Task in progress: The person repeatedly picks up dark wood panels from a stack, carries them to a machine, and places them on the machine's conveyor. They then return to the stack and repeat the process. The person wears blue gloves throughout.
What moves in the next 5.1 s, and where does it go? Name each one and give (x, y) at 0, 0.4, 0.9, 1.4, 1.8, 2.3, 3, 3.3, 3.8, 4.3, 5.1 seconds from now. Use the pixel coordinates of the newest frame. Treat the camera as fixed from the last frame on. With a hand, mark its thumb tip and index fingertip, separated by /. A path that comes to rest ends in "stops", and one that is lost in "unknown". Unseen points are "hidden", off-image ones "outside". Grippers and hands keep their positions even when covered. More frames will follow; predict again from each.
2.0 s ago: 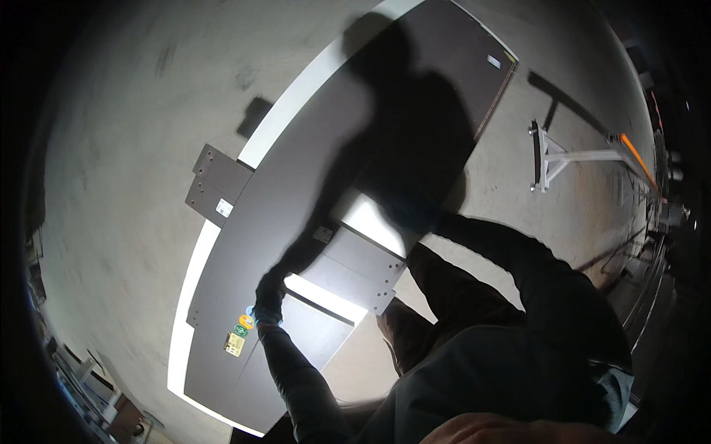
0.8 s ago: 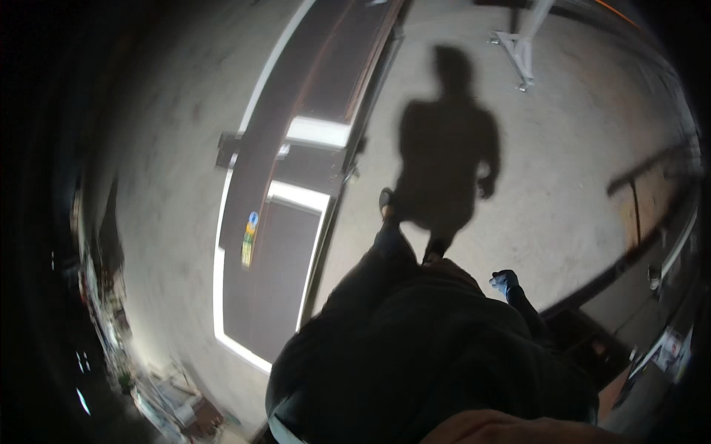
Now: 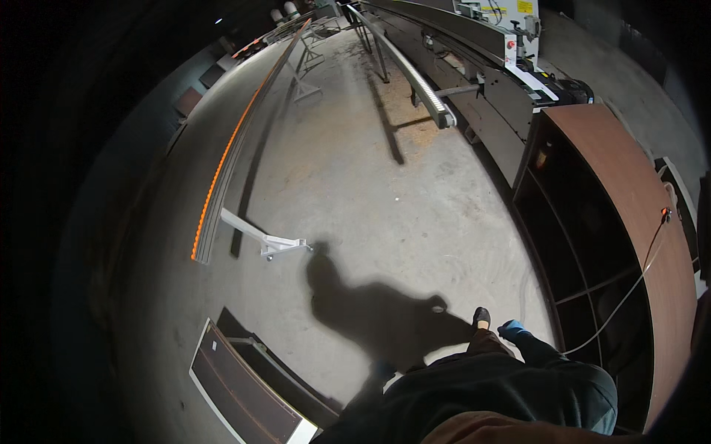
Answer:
air blow gun with orange trigger: (665, 214) (665, 214) (665, 214) (665, 214) (665, 214) (662, 221) (592, 142) (592, 141) (591, 139) stops
left hand: (398, 367)/(395, 365) (458, 303)/(455, 304) (452, 270)/(450, 274) (480, 223)/(477, 224) (494, 205)/(492, 204) (507, 192)/(504, 193) (454, 167)/(452, 172) (414, 121)/(419, 125) (441, 109)/(422, 109) stops
right hand: (498, 329)/(502, 335) (542, 280)/(545, 287) (558, 225)/(562, 227) (622, 186)/(625, 179) (658, 205)/(668, 205) (659, 222)/(657, 232) (596, 146)/(599, 154) (591, 144)/(598, 153) (584, 137)/(598, 145) stops

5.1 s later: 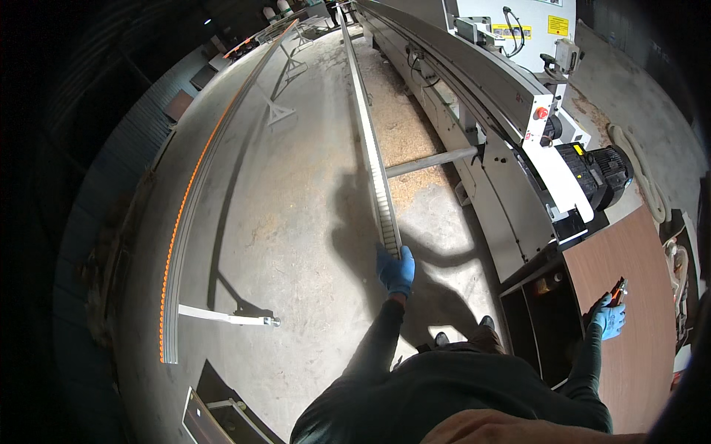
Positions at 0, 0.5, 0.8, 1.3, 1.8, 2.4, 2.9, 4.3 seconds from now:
right hand: (611, 296)/(622, 305) (611, 296)/(622, 305) (611, 295)/(622, 305) (611, 295)/(622, 306) (611, 295)/(622, 305) (601, 281)/(611, 289) (588, 273)/(603, 273) (613, 295)/(621, 306)

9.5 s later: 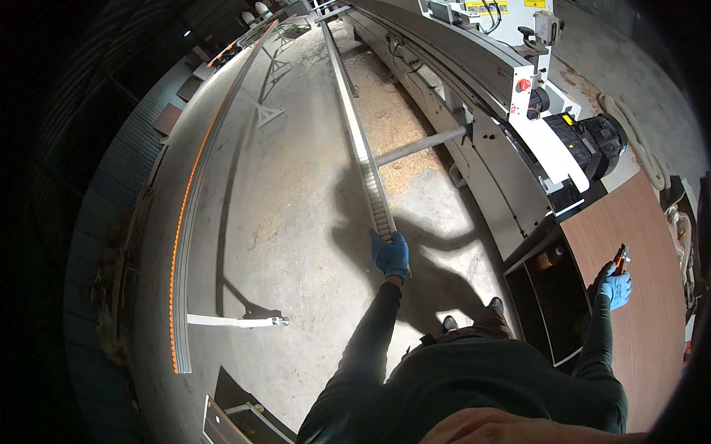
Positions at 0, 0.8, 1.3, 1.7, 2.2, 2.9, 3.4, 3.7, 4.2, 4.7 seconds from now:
air blow gun with orange trigger: (622, 260) (622, 260) (619, 258) (618, 258) (623, 255) (623, 252) (622, 252) (619, 252) (615, 257) (602, 246)
left hand: (395, 231)/(372, 230) (394, 232)/(371, 230) (398, 228)/(381, 226) (401, 225)/(375, 223) (396, 228)/(389, 231) (396, 229)/(375, 228) (394, 228)/(373, 226) (393, 229)/(371, 228) (392, 229)/(375, 232) (440, 237)/(426, 232)
right hand: (615, 263)/(623, 276) (614, 263)/(623, 277) (611, 253)/(625, 258) (607, 241)/(617, 250) (616, 255)/(624, 269) (616, 256)/(626, 270) (614, 256)/(626, 268) (613, 259)/(625, 268) (609, 266)/(622, 268) (597, 261)/(609, 256)

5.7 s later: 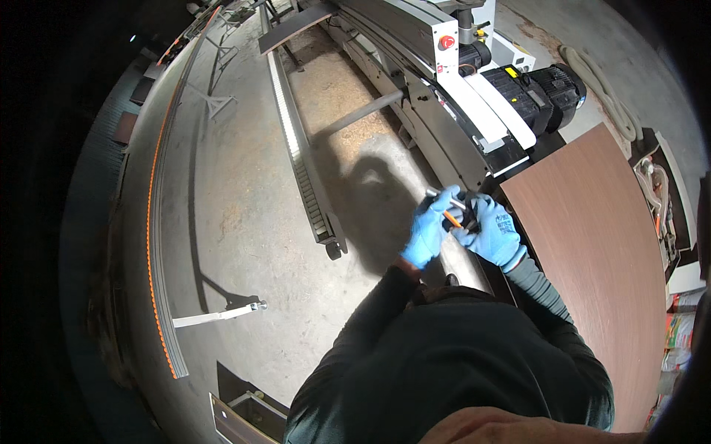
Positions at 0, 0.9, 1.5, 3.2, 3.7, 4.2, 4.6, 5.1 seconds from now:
air blow gun with orange trigger: (455, 208) (425, 198) (442, 196) (454, 112) (523, 175) (540, 204) (537, 232) (499, 376)
plain dark wood panel: (297, 26) (297, 26) (297, 26) (312, 106) (386, 157) (444, 262) (411, 396) outside
left hand: (446, 196)/(456, 190) (404, 180)/(424, 185) (400, 184)/(424, 184) (358, 152)/(365, 141) (383, 201)/(389, 187) (399, 281)/(404, 265) (384, 352)/(386, 341) (378, 441)/(379, 439)
right hand: (454, 228)/(470, 198) (400, 233)/(434, 164) (419, 218)/(447, 180) (435, 116)/(448, 104) (509, 176)/(524, 162) (530, 198)/(538, 189) (522, 241)/(530, 227) (514, 388)/(505, 357)

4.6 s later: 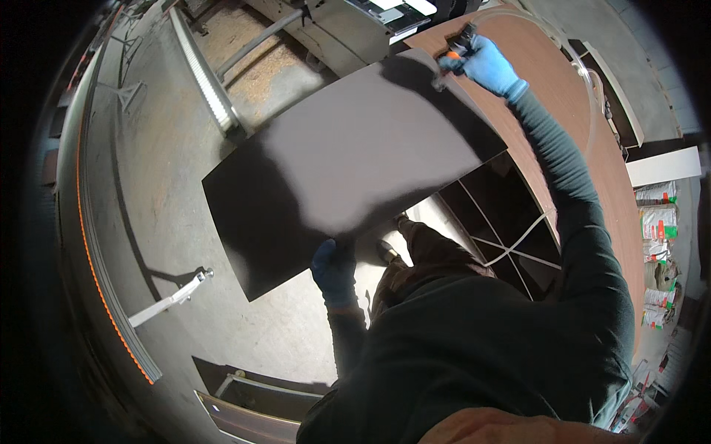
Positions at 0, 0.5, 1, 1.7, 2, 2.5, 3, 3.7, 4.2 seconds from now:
air blow gun with orange trigger: (457, 53) (474, 187) (310, 397) (323, 433) (343, 438) (360, 443) (359, 438) (354, 428) (329, 344)
plain dark wood panel: (348, 166) (305, 437) outside outside outside outside outside outside hidden
left hand: (330, 245)/(330, 232) (363, 365)/(364, 363) (355, 437)/(347, 430) outside outside (416, 434)/(412, 436) (449, 434)/(466, 423) (441, 435)/(449, 437) (274, 368)/(264, 368)
right hand: (443, 62)/(448, 53) (501, 187)/(470, 149) (316, 404)/(294, 390) (324, 437)/(317, 431) (346, 441)/(340, 436) outside/(357, 439) (361, 441)/(356, 435) (365, 433)/(357, 425) (327, 356)/(326, 339)

